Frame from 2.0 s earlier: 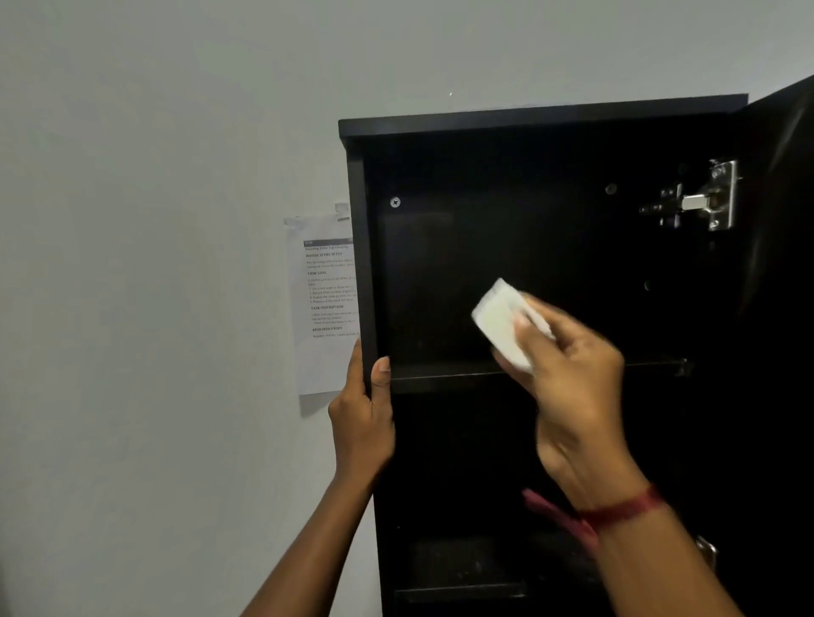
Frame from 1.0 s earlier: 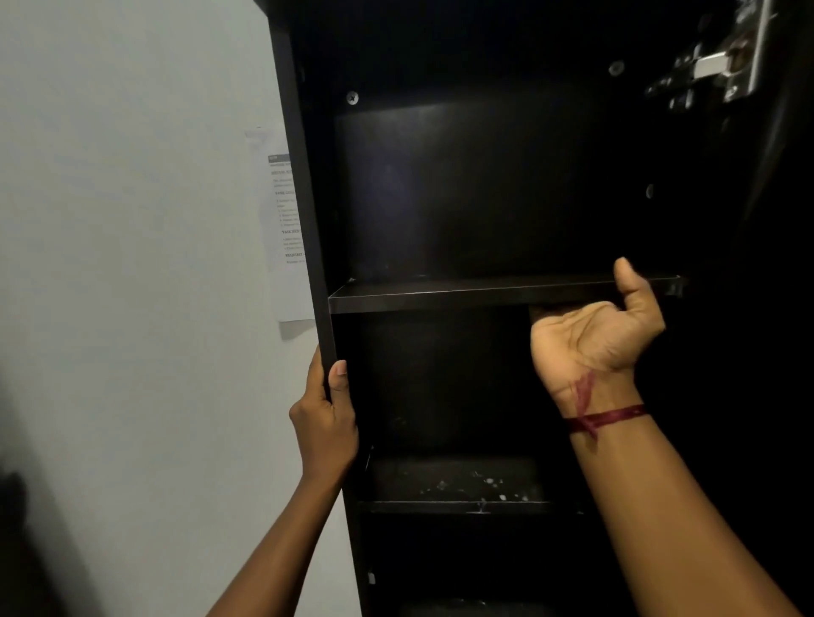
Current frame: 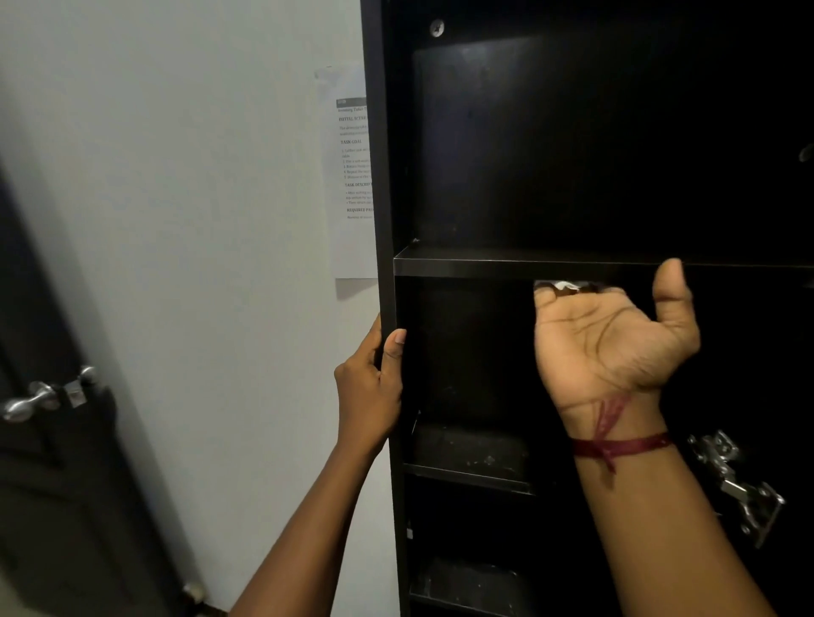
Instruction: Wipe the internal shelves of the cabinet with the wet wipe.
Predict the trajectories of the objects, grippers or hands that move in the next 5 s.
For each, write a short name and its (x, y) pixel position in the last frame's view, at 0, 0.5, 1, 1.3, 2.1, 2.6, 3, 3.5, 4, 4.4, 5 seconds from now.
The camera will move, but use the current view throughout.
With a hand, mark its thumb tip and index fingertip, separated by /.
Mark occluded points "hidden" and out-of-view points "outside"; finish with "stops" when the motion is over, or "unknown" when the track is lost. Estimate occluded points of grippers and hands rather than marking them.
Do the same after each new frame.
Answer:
white wet wipe: (567, 286) (537, 287) (473, 284) (414, 296) (405, 313) (404, 356) (396, 377) (400, 399) (402, 423) (407, 441) (412, 465)
left hand: (400, 331)/(391, 308) (400, 335)/(390, 311) (394, 337)/(382, 303) (392, 338)/(392, 314) (399, 355)/(424, 345) (393, 360)/(422, 354) (395, 363)/(416, 353) (393, 363)/(409, 356) (393, 356)/(410, 356) (394, 350)/(412, 351) (416, 350)/(415, 331)
right hand: (638, 260)/(571, 247) (614, 265)/(539, 260) (529, 254)/(481, 252) (421, 267)/(411, 271) (356, 350)/(380, 326) (372, 373)/(391, 347) (376, 395)/(407, 354) (372, 411)/(405, 378) (374, 435)/(406, 399) (414, 450)/(414, 412) (413, 524)/(421, 465)

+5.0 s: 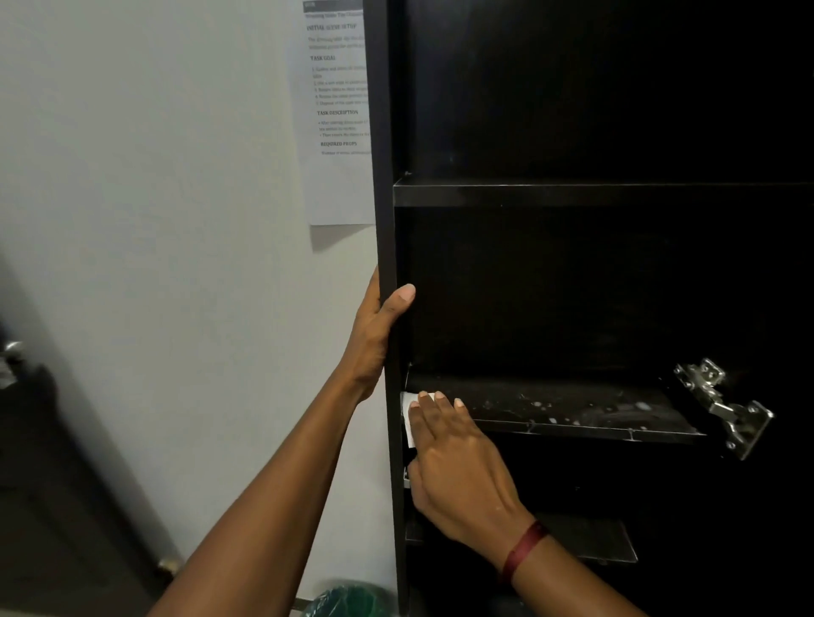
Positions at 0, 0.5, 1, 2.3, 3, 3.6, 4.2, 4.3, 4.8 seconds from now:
white wet wipe: (411, 415) (427, 379) (442, 396) (496, 401) (500, 393) (574, 411) (636, 410) (636, 402) (480, 404)
left hand: (417, 291)/(408, 277) (417, 300)/(413, 292) (418, 321)/(423, 319) (415, 334)/(383, 293) stops
right hand: (416, 471)/(419, 415) (401, 426)/(434, 359) (405, 463)/(426, 384) (499, 465)/(507, 390) (502, 447)/(515, 374) (548, 458)/(578, 396) (581, 414)/(655, 407) (586, 406)/(653, 401) (423, 465)/(466, 400)

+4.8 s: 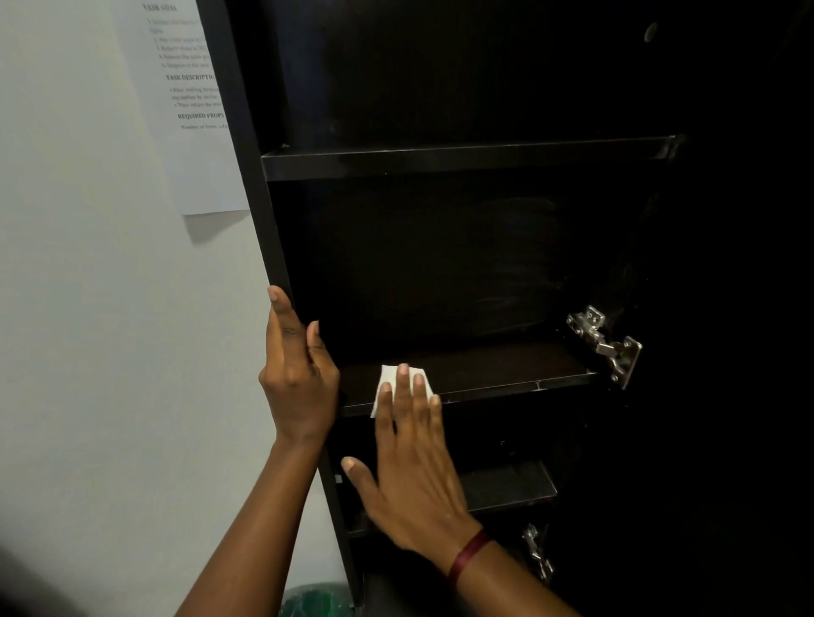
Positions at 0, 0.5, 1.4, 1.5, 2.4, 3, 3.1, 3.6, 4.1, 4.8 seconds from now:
white wet wipe: (398, 384) (569, 373) (580, 312) (579, 312) (596, 287) (578, 242) (570, 281) (602, 178) (570, 217) (451, 201)
left hand: (314, 323)/(267, 288) (316, 323)/(270, 289) (322, 327)/(272, 284) (321, 329)/(272, 285) (317, 329)/(273, 289) (320, 331)/(272, 283) (322, 330)/(271, 283) (322, 333)/(272, 281) (324, 329)/(272, 273) (310, 301)/(266, 253)
right hand: (347, 458)/(383, 383) (511, 407)/(570, 374) (586, 343)/(583, 332) (584, 347)/(590, 323) (562, 350)/(584, 285) (553, 320)/(555, 276) (549, 348)/(545, 305) (604, 248)/(626, 221) (586, 226)/(584, 202) (372, 259)/(413, 195)

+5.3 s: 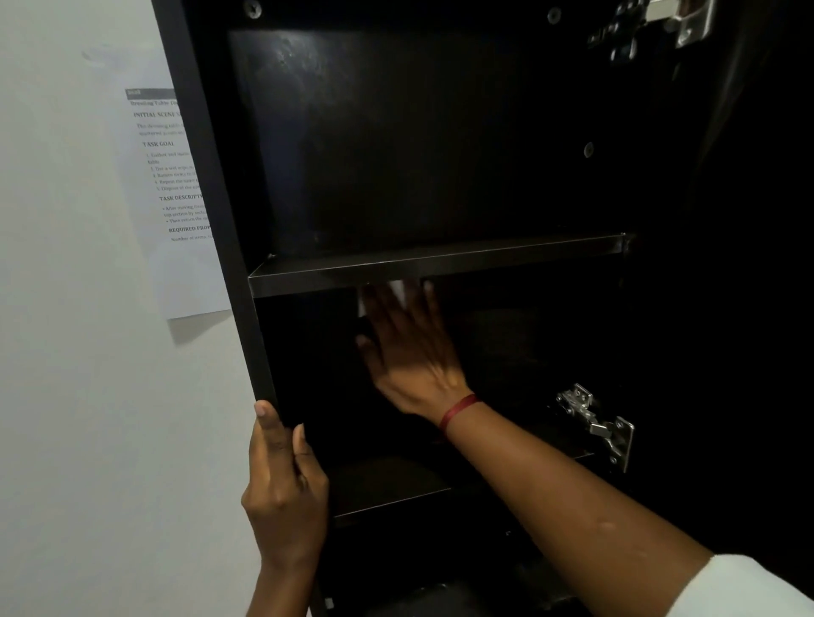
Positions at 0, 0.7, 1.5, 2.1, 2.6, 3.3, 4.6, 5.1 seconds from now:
white wet wipe: (387, 294) (368, 301) (529, 328) (335, 402) (532, 353) (309, 425) (436, 466) (491, 400)
left hand: (303, 415)/(258, 375) (307, 426)/(261, 389) (307, 432)/(260, 398) (304, 434)/(257, 400) (305, 434)/(259, 404) (292, 442)/(258, 406) (300, 441)/(258, 412) (304, 442)/(265, 405)
right hand: (361, 342)/(367, 286) (332, 364)/(346, 301) (478, 357)/(530, 329) (328, 456)/(322, 393) (479, 360)/(538, 346) (342, 369)/(293, 397) (454, 514)/(413, 476) (512, 396)/(504, 361)

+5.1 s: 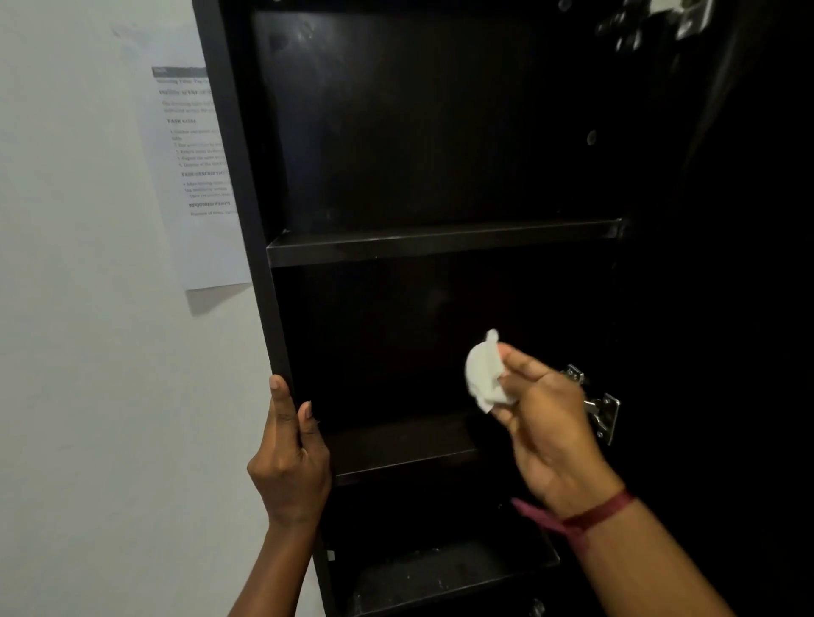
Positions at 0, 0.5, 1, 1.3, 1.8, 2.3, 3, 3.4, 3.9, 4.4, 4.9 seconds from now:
white wet wipe: (487, 374) (577, 249) (531, 249) (548, 248) (485, 256) (409, 259) (379, 262) (405, 263) (318, 292) (273, 288) (298, 380)
left hand: (312, 405)/(278, 368) (316, 402)/(282, 364) (317, 401)/(284, 363) (314, 403)/(280, 366) (311, 405)/(279, 370) (313, 405)/(278, 371) (313, 409)/(272, 376) (312, 410)/(268, 376) (310, 417)/(269, 375) (291, 426)/(289, 395) (275, 426)/(284, 375)
right hand: (506, 371)/(500, 339) (597, 243)/(584, 228) (583, 199)/(538, 203) (611, 217)/(550, 244) (563, 238)/(499, 250) (474, 225)/(425, 223) (429, 216)/(392, 209) (439, 230)/(409, 232) (325, 293)/(315, 280) (234, 315)/(238, 289) (275, 412)/(293, 364)

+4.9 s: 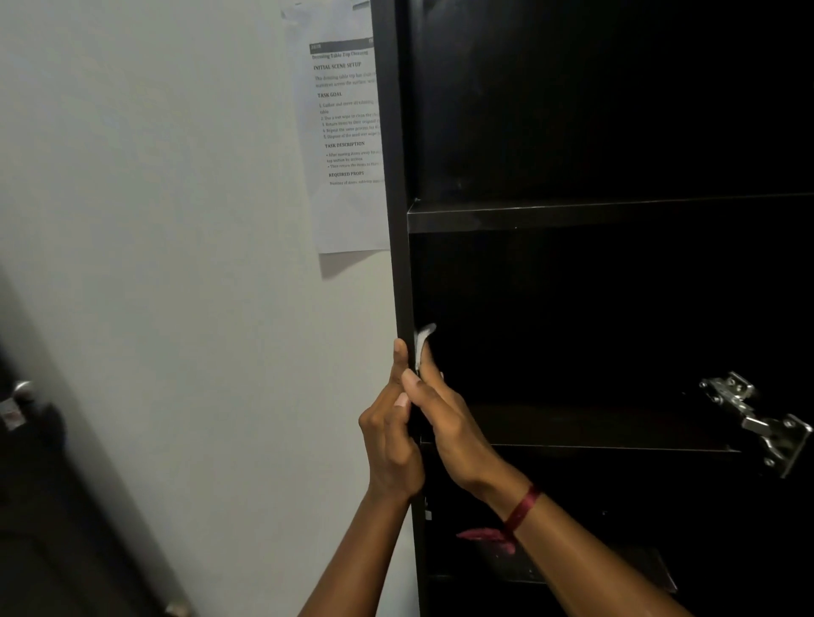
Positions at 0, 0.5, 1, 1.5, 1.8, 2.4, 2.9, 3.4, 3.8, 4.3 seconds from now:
white wet wipe: (422, 345) (421, 290) (419, 342) (423, 400) (447, 458) (699, 476) (634, 471) (566, 465) (515, 461) (541, 460)
left hand: (398, 384)/(410, 338) (398, 391)/(399, 342) (400, 387)/(398, 346) (394, 395)/(387, 352) (407, 398)/(390, 356) (425, 398)/(404, 385) (425, 401)/(410, 399) (426, 403)/(407, 387) (430, 406)/(405, 380) (431, 412)/(405, 384)
right hand: (402, 371)/(415, 329) (407, 304)/(395, 291) (417, 346)/(408, 321) (404, 411)/(418, 376) (457, 454)/(442, 427) (707, 464)/(706, 456) (662, 432)/(624, 406) (644, 428)/(609, 404) (540, 433)/(525, 419) (560, 428)/(540, 409)

